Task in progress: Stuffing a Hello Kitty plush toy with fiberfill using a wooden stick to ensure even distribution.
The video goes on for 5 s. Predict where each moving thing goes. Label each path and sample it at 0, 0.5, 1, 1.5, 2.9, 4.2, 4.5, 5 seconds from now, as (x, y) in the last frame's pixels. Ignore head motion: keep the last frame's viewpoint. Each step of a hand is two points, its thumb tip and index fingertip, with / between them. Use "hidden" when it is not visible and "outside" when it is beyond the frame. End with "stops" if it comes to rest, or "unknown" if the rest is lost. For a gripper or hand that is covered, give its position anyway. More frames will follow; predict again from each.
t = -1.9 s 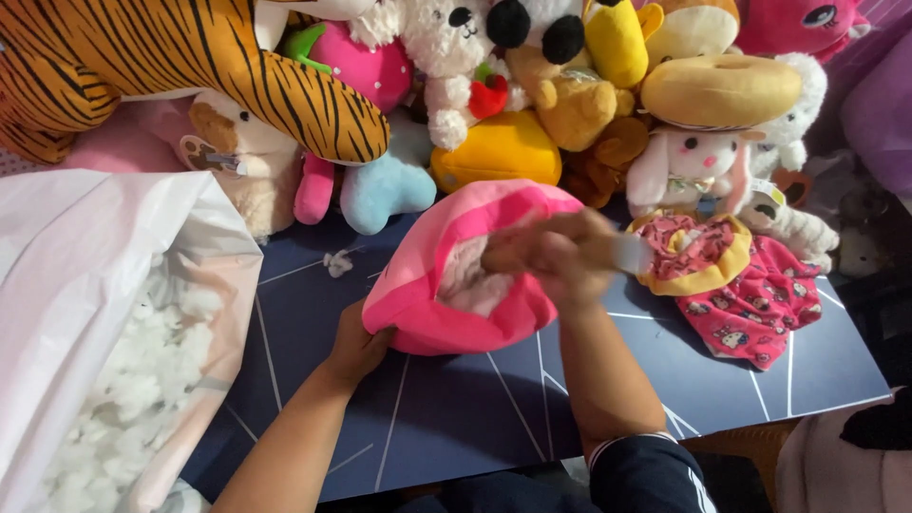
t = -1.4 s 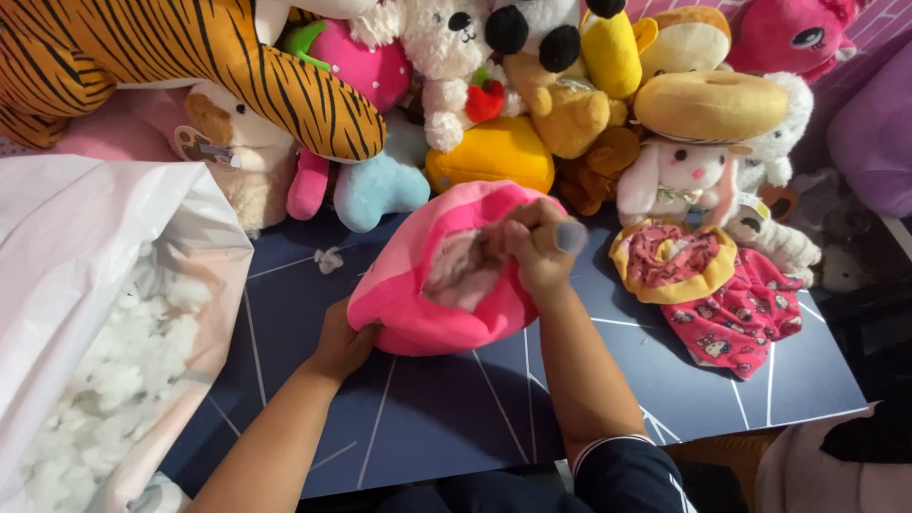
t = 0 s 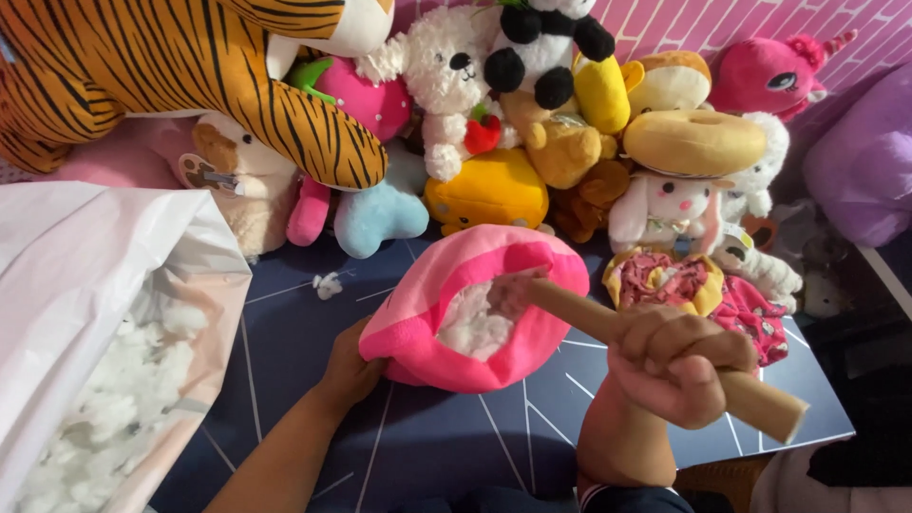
wooden stick: (648, 349) (616, 328) (556, 282) (511, 307) (581, 344) (476, 334) (610, 369) (580, 330)
left hand: (388, 338)/(403, 328) (396, 345)/(403, 316) (396, 344)/(402, 313) (388, 341)/(395, 316) (394, 347)/(401, 321) (410, 350)/(411, 311) (400, 351)/(402, 310) (395, 348)/(401, 318)
right hand: (684, 359)/(687, 367) (578, 308)/(577, 327) (532, 258)/(532, 271) (463, 306)/(474, 324) (499, 286)/(509, 290) (474, 322)/(483, 337) (601, 362)/(603, 370) (514, 313)/(513, 314)

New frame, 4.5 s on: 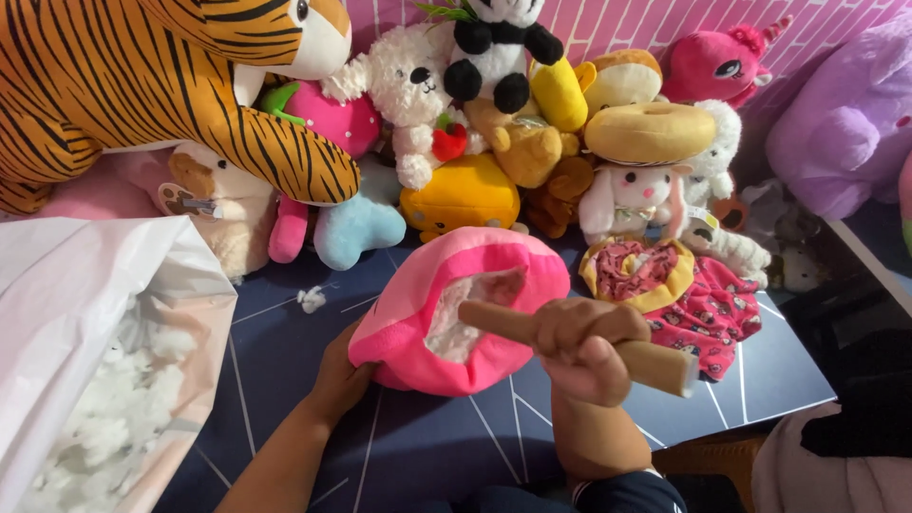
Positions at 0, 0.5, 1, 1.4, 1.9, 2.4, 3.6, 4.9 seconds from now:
wooden stick: (573, 342) (557, 316) (556, 315) (490, 305) (493, 291) (492, 260) (471, 280) (533, 321)
right hand: (564, 336)/(568, 344) (492, 306)/(492, 307) (502, 306)/(515, 310) (469, 299)/(466, 313) (465, 280)/(474, 297) (480, 255)/(486, 260) (446, 275)/(453, 282) (514, 311)/(519, 324)

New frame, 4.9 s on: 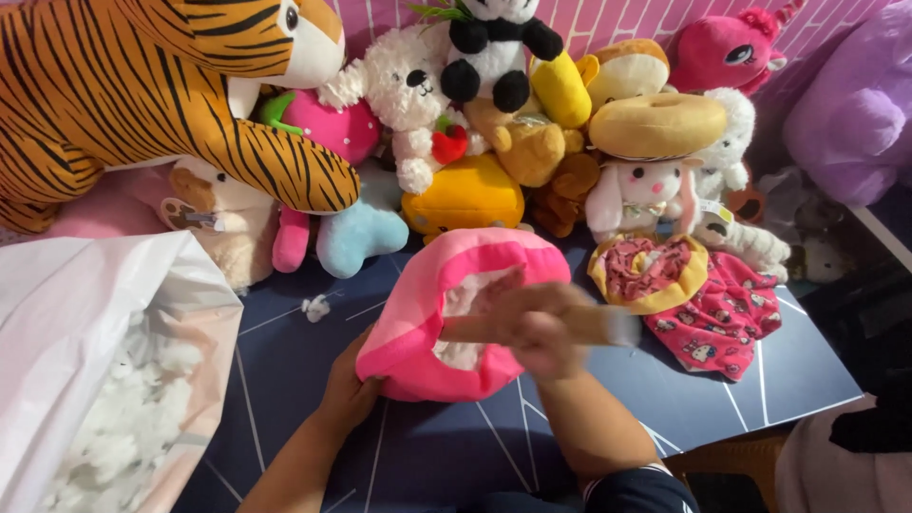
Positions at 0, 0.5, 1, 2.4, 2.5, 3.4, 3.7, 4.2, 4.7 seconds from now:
wooden stick: (534, 329) (496, 328) (473, 320) (546, 326) (484, 295) (559, 310) (509, 255) (512, 255) (487, 298)
left hand: (380, 367)/(389, 318) (380, 366)/(393, 324) (394, 373)/(381, 310) (427, 401)/(399, 308) (427, 397)/(402, 313) (423, 389)/(401, 316) (421, 379)/(403, 320) (417, 379)/(400, 320) (415, 385)/(404, 329)
right hand: (514, 319)/(520, 333) (508, 274)/(531, 298) (451, 307)/(476, 317) (483, 320)/(523, 303) (470, 302)/(479, 285) (536, 285)/(535, 293) (493, 245)/(502, 259) (494, 249)/(503, 260) (465, 287)/(474, 297)

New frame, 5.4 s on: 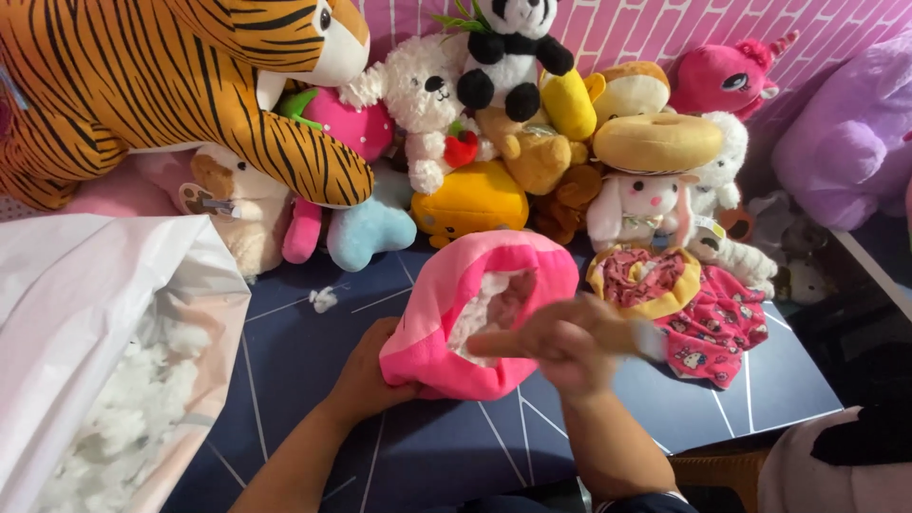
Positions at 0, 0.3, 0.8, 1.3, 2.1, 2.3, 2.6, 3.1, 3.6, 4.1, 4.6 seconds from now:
wooden stick: (561, 341) (507, 324) (524, 305) (518, 304) (534, 280) (569, 325) (504, 308) (516, 322) (536, 317) (527, 306) (512, 303)
right hand: (510, 325)/(514, 330) (485, 313)/(498, 328) (511, 291)/(515, 307) (502, 297)/(508, 312) (516, 263)/(527, 275) (544, 318)/(547, 324) (481, 291)/(482, 304) (496, 304)/(508, 319) (521, 303)/(525, 314) (507, 293)/(506, 309) (508, 289)/(501, 294)

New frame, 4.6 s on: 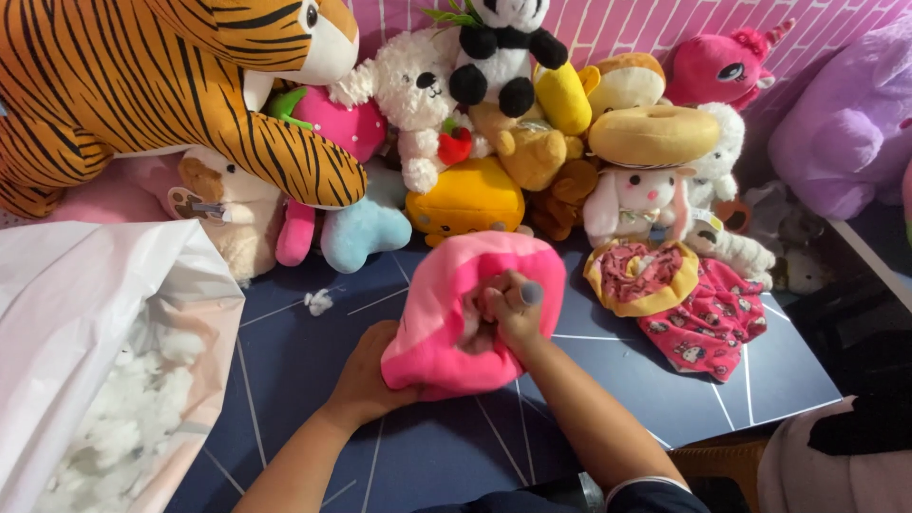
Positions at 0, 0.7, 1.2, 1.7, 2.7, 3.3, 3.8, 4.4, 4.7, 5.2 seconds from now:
pink Hello Kitty plush head: (472, 315) (453, 302) (426, 298) (428, 298) (424, 303) (425, 305) (423, 302) (423, 305) (434, 309) (429, 310)
wooden stick: (509, 302) (509, 278) (467, 290) (466, 290) (473, 287) (479, 283) (475, 293) (492, 296) (525, 310) (530, 310)
left hand: (421, 394)/(407, 337) (405, 366)/(391, 350) (399, 374)/(394, 344) (395, 364)/(393, 343) (402, 382)/(389, 354) (403, 381)/(388, 357) (398, 381)/(388, 350) (398, 387)/(390, 349) (414, 393)/(396, 365) (413, 392)/(393, 367)
right hand: (504, 288)/(498, 293) (494, 264)/(503, 270) (441, 294)/(451, 241) (433, 286)/(449, 297) (446, 283)/(465, 291) (455, 282)/(466, 281) (454, 283)/(472, 295) (479, 282)/(490, 301) (506, 303)/(509, 300) (504, 307)/(528, 306)

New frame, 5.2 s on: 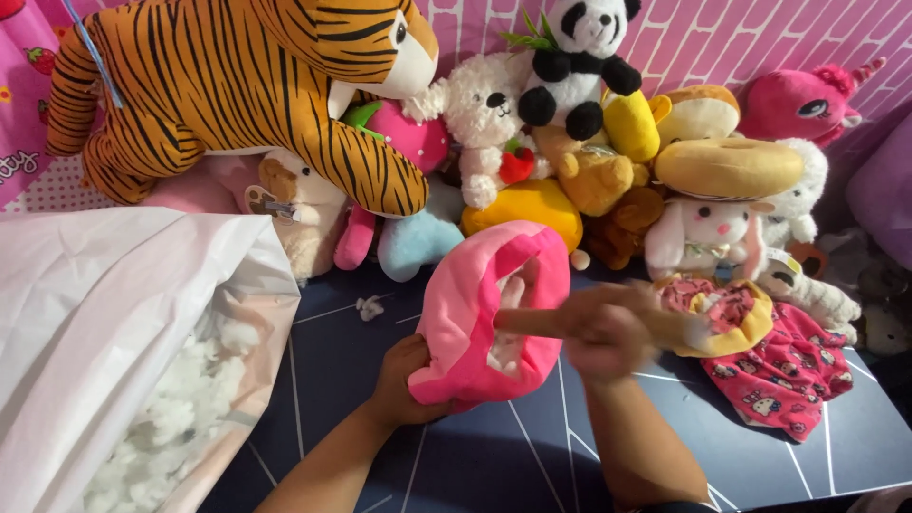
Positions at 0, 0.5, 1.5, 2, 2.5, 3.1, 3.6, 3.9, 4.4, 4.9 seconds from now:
pink Hello Kitty plush head: (492, 315) (487, 313) (493, 312) (484, 330) (521, 357) (526, 359) (532, 357) (531, 352) (527, 350) (522, 356)
wooden stick: (598, 325) (620, 324) (596, 323) (761, 389) (527, 339) (542, 339) (545, 338) (549, 338) (613, 319) (537, 315)
left hand: (469, 397)/(449, 370) (460, 400)/(443, 366) (469, 399)/(451, 367) (459, 397)/(439, 409) (490, 439)/(485, 435) (513, 502)/(535, 504) unknown
right hand: (570, 320)/(597, 321) (633, 318)/(626, 327) (571, 287)/(613, 302) (828, 412)/(796, 375) (452, 332)/(474, 313) (467, 327)/(494, 325) (471, 329)/(488, 308) (484, 329)/(497, 304) (582, 326)/(602, 283) (514, 314)/(531, 290)

